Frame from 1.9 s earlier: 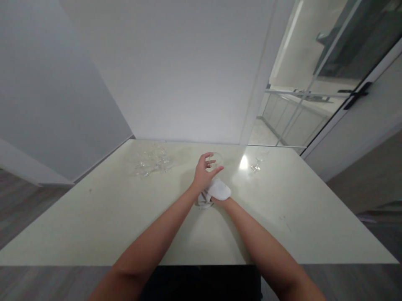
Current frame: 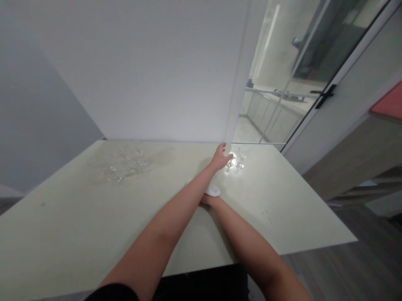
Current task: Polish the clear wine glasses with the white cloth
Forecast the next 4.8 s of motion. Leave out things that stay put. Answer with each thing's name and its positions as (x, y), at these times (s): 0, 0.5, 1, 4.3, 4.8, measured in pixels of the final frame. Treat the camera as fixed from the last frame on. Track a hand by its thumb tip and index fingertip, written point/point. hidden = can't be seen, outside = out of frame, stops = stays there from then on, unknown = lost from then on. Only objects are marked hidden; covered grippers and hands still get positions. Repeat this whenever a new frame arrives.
clear wine glass: hidden (197, 187) (199, 194) (204, 183) (201, 185)
left hand: (232, 155)/(227, 143) (204, 186)/(206, 182) (206, 196)/(211, 184) (202, 187)/(201, 185) (196, 177)/(196, 185)

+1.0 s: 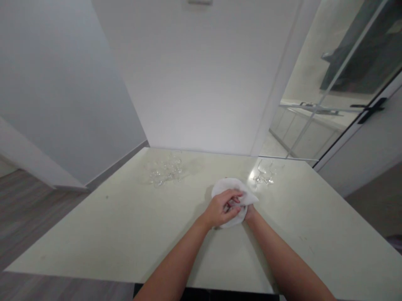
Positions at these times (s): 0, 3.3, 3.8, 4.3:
white cloth: (234, 199) (242, 200) (240, 199) (240, 197)
clear wine glass: (231, 205) (234, 194) (230, 196) (230, 192)
left hand: (240, 208)/(244, 196) (233, 197)/(231, 196) (227, 187)/(225, 195) (229, 190)/(225, 190)
right hand: (234, 191)/(230, 198) (244, 186)/(243, 188) (240, 186)/(238, 187) (243, 183)/(238, 184)

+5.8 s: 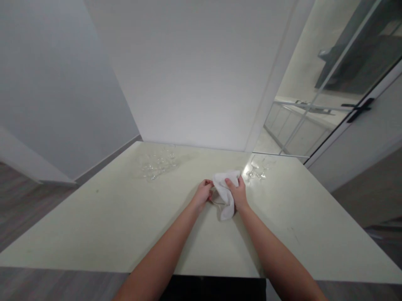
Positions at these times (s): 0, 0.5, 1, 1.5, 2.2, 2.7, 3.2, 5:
white cloth: (226, 193) (225, 194) (229, 196) (232, 193) (233, 192) (232, 191) (231, 193) (227, 207)
left hand: (215, 182)/(213, 184) (215, 182)/(212, 181) (225, 191)/(230, 181) (220, 191)/(224, 188) (224, 193)/(223, 193) (224, 194)/(224, 194) (218, 181)/(219, 189) (210, 179)/(210, 182)
right hand: (227, 179)/(230, 175) (227, 179)/(230, 176) (233, 179)/(232, 177) (234, 179)/(234, 181) (235, 178)/(235, 180) (235, 178)/(234, 179) (234, 177)/(232, 177) (220, 195)/(223, 194)

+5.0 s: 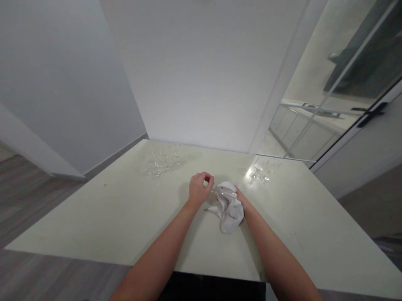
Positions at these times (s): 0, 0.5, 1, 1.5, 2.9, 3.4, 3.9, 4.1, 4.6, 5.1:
white cloth: (229, 208) (230, 212) (229, 212) (229, 213) (219, 204) (222, 199) (222, 199) (222, 200) (221, 202) (221, 204)
clear wine glass: (217, 191) (221, 194) (218, 195) (218, 196) (218, 182) (209, 183) (213, 181) stops
left hand: (214, 179)/(213, 182) (226, 192)/(222, 188) (220, 185)/(218, 190) (220, 185)/(218, 191) (219, 184)/(222, 179) (206, 175)/(214, 177) (213, 177)/(215, 175) (214, 176)/(216, 174) (218, 179)/(216, 176) (222, 181)/(217, 176)

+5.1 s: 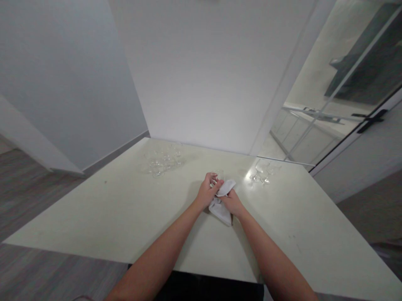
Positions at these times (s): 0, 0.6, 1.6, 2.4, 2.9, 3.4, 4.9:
clear wine glass: (214, 184) (213, 184) (212, 182) (212, 183) (211, 180) (209, 175) (265, 180)
left hand: (222, 181)/(218, 177) (221, 178)/(213, 175) (220, 180)/(217, 176) (222, 181)/(218, 177) (220, 178)/(215, 173) (218, 178)/(209, 169) (276, 189)/(268, 172)
right hand: (216, 194)/(214, 186) (217, 193)/(215, 188) (216, 194)/(214, 189) (216, 197)/(213, 190) (217, 194)/(214, 186) (225, 183)/(218, 183) unknown

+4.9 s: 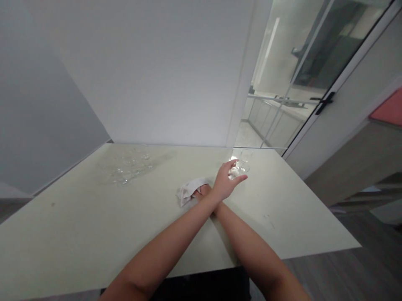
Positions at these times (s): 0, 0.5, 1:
left hand: (247, 178)/(239, 162) (252, 180)/(241, 166) (255, 201)/(244, 187)

